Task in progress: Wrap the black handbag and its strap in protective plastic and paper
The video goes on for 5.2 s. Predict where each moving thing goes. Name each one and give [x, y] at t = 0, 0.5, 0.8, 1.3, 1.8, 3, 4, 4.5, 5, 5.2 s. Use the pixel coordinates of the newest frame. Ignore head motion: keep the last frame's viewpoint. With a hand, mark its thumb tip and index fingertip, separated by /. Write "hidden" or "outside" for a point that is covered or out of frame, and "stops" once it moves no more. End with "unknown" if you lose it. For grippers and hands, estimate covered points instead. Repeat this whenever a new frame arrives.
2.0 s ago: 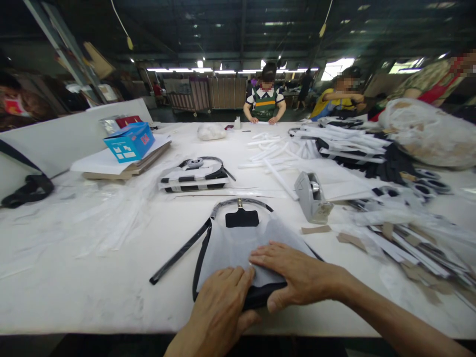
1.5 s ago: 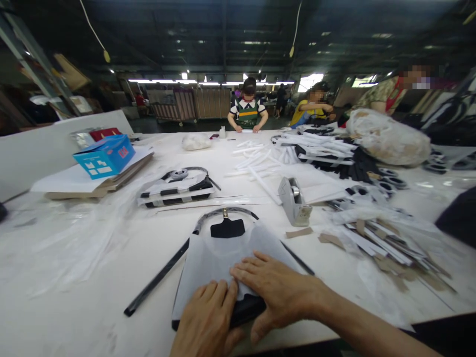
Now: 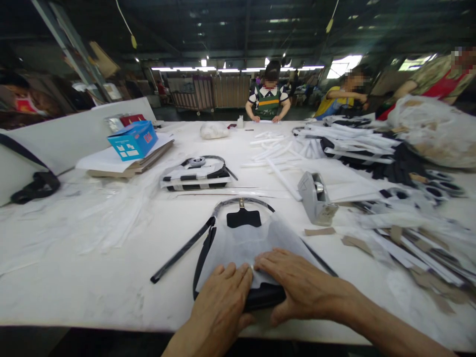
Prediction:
black handbag with gold clasp: [249, 262] [250, 263] [251, 263] [251, 263] [251, 263] [254, 262] [250, 226] [248, 227] [249, 256] [247, 268]
white protective paper sheet: [249, 249] [250, 249] [251, 249] [250, 252] [250, 251] [254, 248] [276, 230] [270, 238] [249, 246] [249, 251]
left hand: [252, 321]/[254, 273] [250, 320]/[252, 284] [254, 315]/[255, 275] [248, 294]/[258, 267] [247, 288]/[259, 268] [247, 245]/[249, 248] unknown
right hand: [271, 327]/[256, 271] [273, 332]/[259, 282] [265, 309]/[257, 281] [248, 239]/[242, 242] [246, 231]/[241, 231] [250, 218]/[244, 213] [240, 244]/[251, 234] [240, 238]/[249, 230] [247, 234]/[257, 233] [248, 235]/[257, 233]

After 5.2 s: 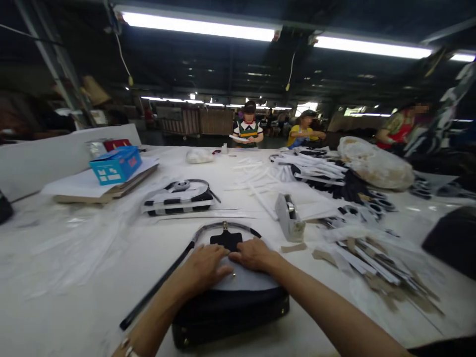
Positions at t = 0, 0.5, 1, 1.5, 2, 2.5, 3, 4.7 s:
white protective paper sheet: [232, 272] [229, 269] [232, 271] [234, 280] [235, 282] [231, 288] [230, 291] hidden
left hand: [227, 268]/[228, 254] [237, 292]/[237, 271] [239, 295]/[240, 271] [240, 300]/[240, 280] [246, 337]/[240, 297] [226, 323]/[239, 305] [228, 326]/[238, 313] unknown
right hand: [231, 255]/[240, 253] [228, 235]/[233, 238] [222, 228]/[226, 230] [226, 256]/[224, 256] [241, 280]/[235, 276] [240, 295]/[232, 296] [239, 300]/[231, 301] unknown

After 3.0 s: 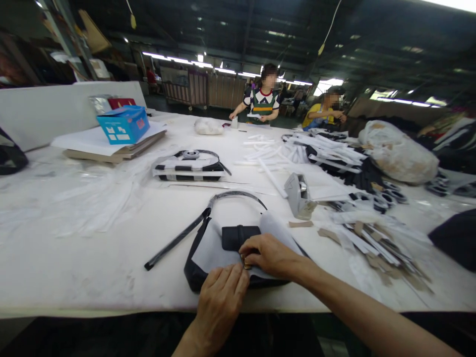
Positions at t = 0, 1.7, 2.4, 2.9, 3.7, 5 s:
black handbag with gold clasp: [242, 256] hidden hidden [241, 258] [242, 251] [241, 242]
white protective paper sheet: [242, 253] hidden hidden [242, 250] [243, 237] [241, 247]

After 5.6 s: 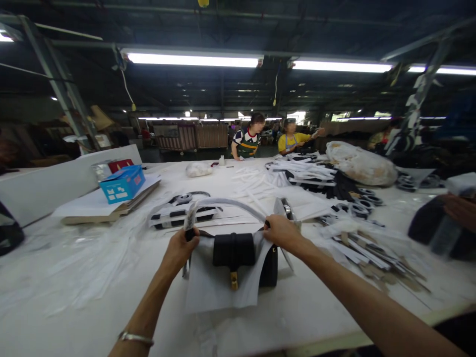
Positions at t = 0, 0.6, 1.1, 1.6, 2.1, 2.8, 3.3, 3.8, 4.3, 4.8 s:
white protective paper sheet: [229, 278] [234, 281] [235, 281] [237, 282] [234, 285] [240, 283] [239, 285] [236, 292] [237, 287] [236, 284]
left hand: [200, 238]/[198, 237] [202, 240]/[208, 242] [214, 240]/[209, 237] [209, 234]/[206, 230] [209, 234]/[205, 230] [260, 235]/[256, 237] [262, 237]/[256, 238] unknown
right hand: [268, 232]/[266, 232] [264, 239]/[264, 231] [264, 243]/[269, 240] [266, 239]/[268, 240] [270, 235]/[266, 231] [265, 241]/[268, 236] [274, 231]/[269, 227] [247, 256]/[243, 249] [254, 250]/[258, 242] [265, 237]/[257, 232]

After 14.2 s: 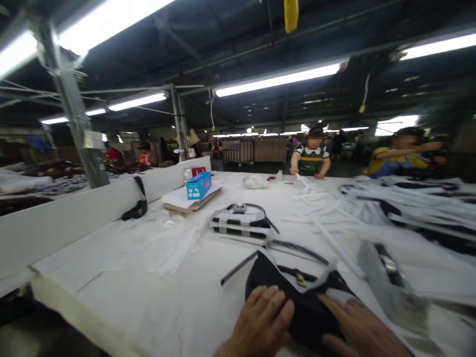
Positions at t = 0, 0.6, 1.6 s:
black handbag with gold clasp: [297, 302] [296, 296] [292, 293]
white protective paper sheet: [301, 280] [295, 274] [290, 283]
left hand: [288, 321]/[291, 306] [283, 291]/[281, 293] [272, 309]/[289, 304]

